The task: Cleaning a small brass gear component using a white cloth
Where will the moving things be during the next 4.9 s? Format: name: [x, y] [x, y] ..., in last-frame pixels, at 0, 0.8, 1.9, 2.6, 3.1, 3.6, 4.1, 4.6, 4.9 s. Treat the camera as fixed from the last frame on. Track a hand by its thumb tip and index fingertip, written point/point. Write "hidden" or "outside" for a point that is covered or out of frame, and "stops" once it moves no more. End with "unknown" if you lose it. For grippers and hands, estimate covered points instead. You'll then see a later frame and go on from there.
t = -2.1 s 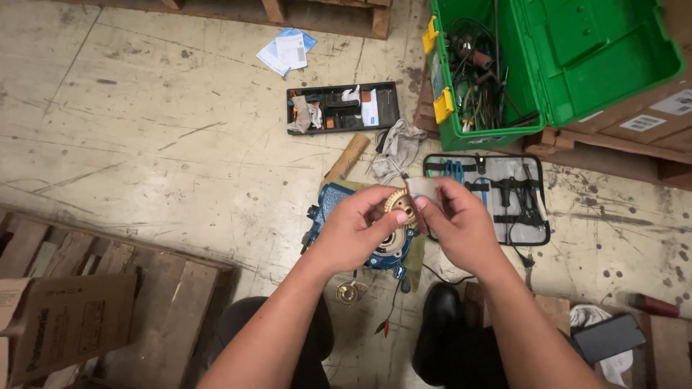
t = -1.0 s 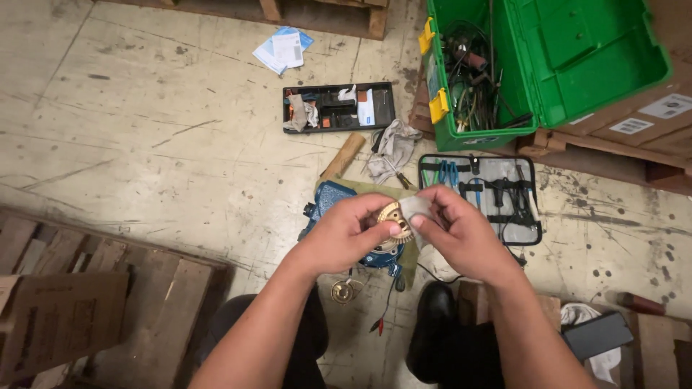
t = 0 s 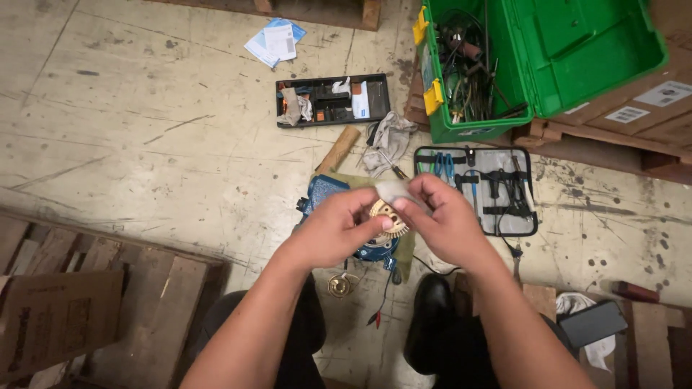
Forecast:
brass gear: [388, 216] [374, 182] [394, 185] [400, 180] [392, 182] [396, 184] [399, 183] [399, 179] [389, 176]
folded grey and red-brown abrasive cloth: [395, 193] [442, 172] [426, 169] [440, 159] [427, 174] [424, 163] [429, 166] [441, 162] [423, 163]
left hand: [391, 221]/[388, 218] [374, 191]/[376, 171] [397, 199]/[392, 182] [400, 193]/[397, 172] [392, 194]/[388, 173] [404, 199]/[394, 179] [405, 194]/[397, 179] [405, 191]/[400, 171] [397, 190]/[392, 177]
right hand: [398, 204]/[406, 204] [434, 178]/[434, 166] [420, 178]/[413, 183] [430, 167]/[422, 185] [424, 187]/[428, 166] [424, 178]/[421, 171] [425, 177]/[428, 187] [430, 174]/[429, 157] [416, 179]/[426, 180]

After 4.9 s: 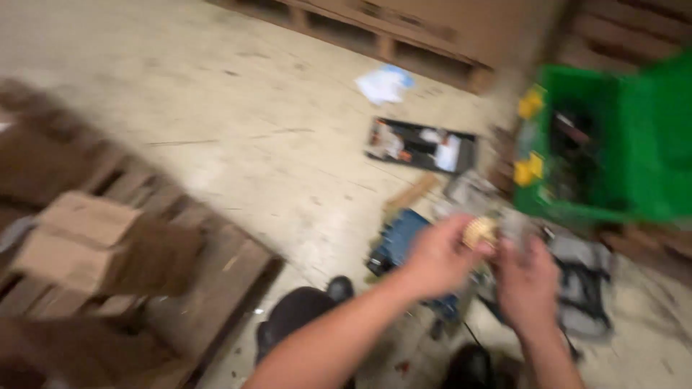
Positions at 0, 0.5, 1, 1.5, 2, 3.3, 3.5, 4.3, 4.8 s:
brass gear: [481, 232] [486, 239] [491, 249] [490, 251] [487, 252] [472, 244] [475, 245] [484, 253] [484, 255]
folded grey and red-brown abrasive cloth: [514, 230] [554, 237] [534, 249] [524, 254] [517, 246] [546, 252] [526, 251] [511, 252] [512, 264]
left hand: [488, 248]/[483, 234] [485, 248]/[489, 228] [490, 255]/[494, 244] [489, 245]/[490, 259] [488, 244]/[485, 259] [468, 232]/[471, 243] [480, 242]/[484, 250] [490, 264]/[483, 267] [493, 269]/[481, 268]
right hand: [504, 243]/[511, 248] [546, 240]/[526, 238] [514, 258]/[526, 243] [502, 262]/[510, 248] [499, 257]/[505, 259] [532, 254]/[535, 254] [508, 253]/[517, 261] [499, 261]/[502, 252] [501, 268]/[502, 250]

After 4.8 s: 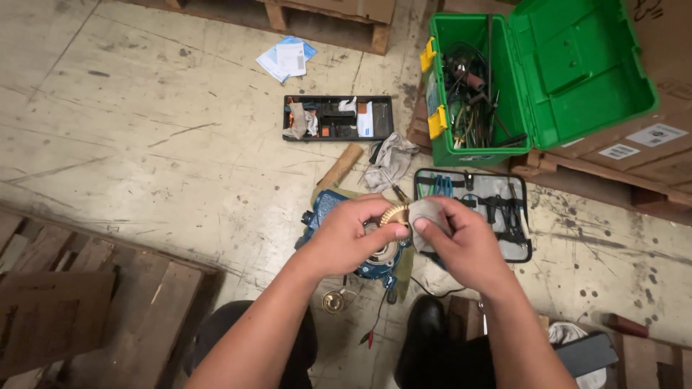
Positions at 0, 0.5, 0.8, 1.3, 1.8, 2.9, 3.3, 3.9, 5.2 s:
brass gear: [396, 218] [396, 227] [396, 229] [393, 227] [393, 236] [402, 233] [399, 230] [395, 231] [393, 217]
folded grey and red-brown abrasive cloth: [427, 218] [417, 208] [411, 208] [413, 218] [396, 214] [402, 203] [408, 211] [399, 210] [411, 202]
right hand: [418, 225]/[416, 207] [411, 219]/[411, 213] [409, 217]/[414, 225] [401, 230]/[405, 222] [401, 224]/[405, 223] [402, 214]/[406, 212] [407, 219]/[406, 188] [403, 219]/[408, 179] [409, 210]/[425, 194]

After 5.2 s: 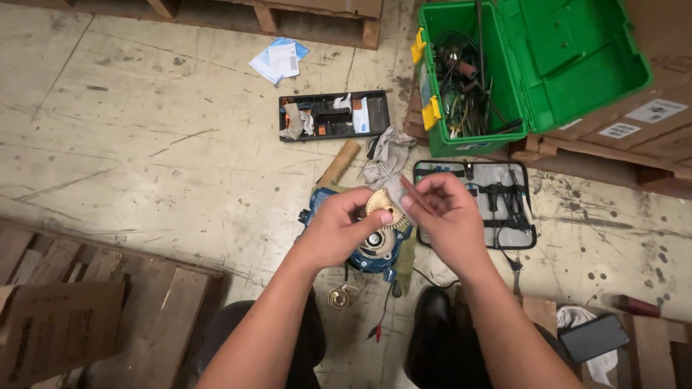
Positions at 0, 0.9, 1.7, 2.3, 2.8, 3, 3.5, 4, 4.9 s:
brass gear: [386, 211] [391, 218] [398, 224] [384, 204] [392, 212] [392, 212] [393, 217] [376, 196] [333, 180]
folded grey and red-brown abrasive cloth: [404, 194] [398, 202] [405, 198] [402, 196] [410, 196] [414, 198] [411, 202] [440, 185] [443, 205]
left hand: [393, 217]/[389, 216] [395, 224]/[385, 230] [403, 225]/[399, 232] [389, 214]/[389, 211] [392, 216]/[393, 216] [393, 217]/[393, 215] [400, 220]/[395, 224] [379, 202]/[378, 199] [316, 161]/[361, 162]
right hand: [403, 203]/[418, 186] [401, 212]/[404, 177] [399, 204]/[406, 183] [395, 199]/[407, 181] [402, 198]/[402, 196] [404, 203]/[403, 195] [403, 208]/[403, 202] [439, 190]/[436, 182] [440, 212]/[422, 191]

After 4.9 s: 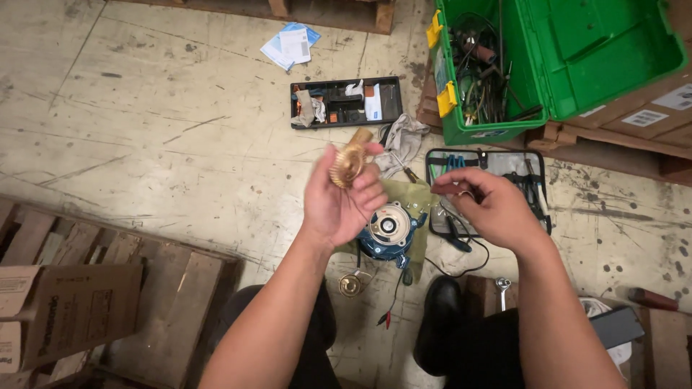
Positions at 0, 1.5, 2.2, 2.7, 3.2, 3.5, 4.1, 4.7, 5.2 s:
brass gear: [347, 165] [362, 193] [389, 213] [393, 220] [389, 225] stops
folded grey and red-brown abrasive cloth: [458, 191] hidden [383, 295] stops
left hand: [330, 146]/[376, 147] [380, 193]/[371, 174] [401, 235]/[398, 186] [377, 215]/[393, 187] [381, 221]/[383, 211] [376, 218]/[380, 210] [381, 230]/[384, 218] [380, 220]/[386, 214] [380, 219]/[386, 211]
right hand: [455, 199]/[436, 178] [391, 316]/[386, 301] [406, 211]/[403, 198] [407, 221]/[407, 210] [395, 221]/[403, 216] stops

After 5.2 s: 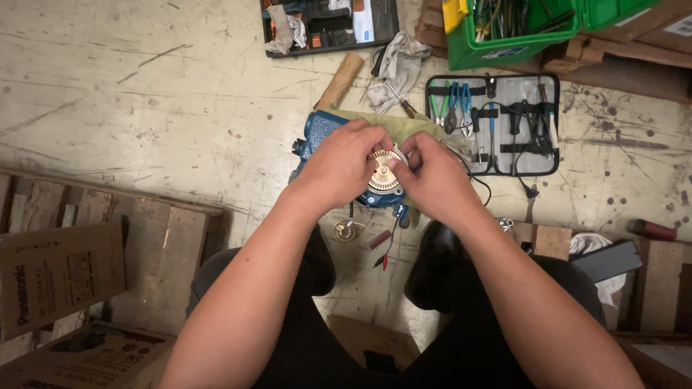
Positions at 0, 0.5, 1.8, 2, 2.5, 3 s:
left hand: [375, 163]/[382, 154] [375, 163]/[382, 153] [375, 170]/[373, 147] [363, 172]/[378, 147] [374, 170]/[371, 140] [385, 179]/[377, 174]
right hand: [394, 169]/[403, 157] [392, 165]/[404, 157] [398, 171]/[404, 161] [396, 166]/[397, 173] [454, 149]/[457, 138] [553, 259]/[525, 253]

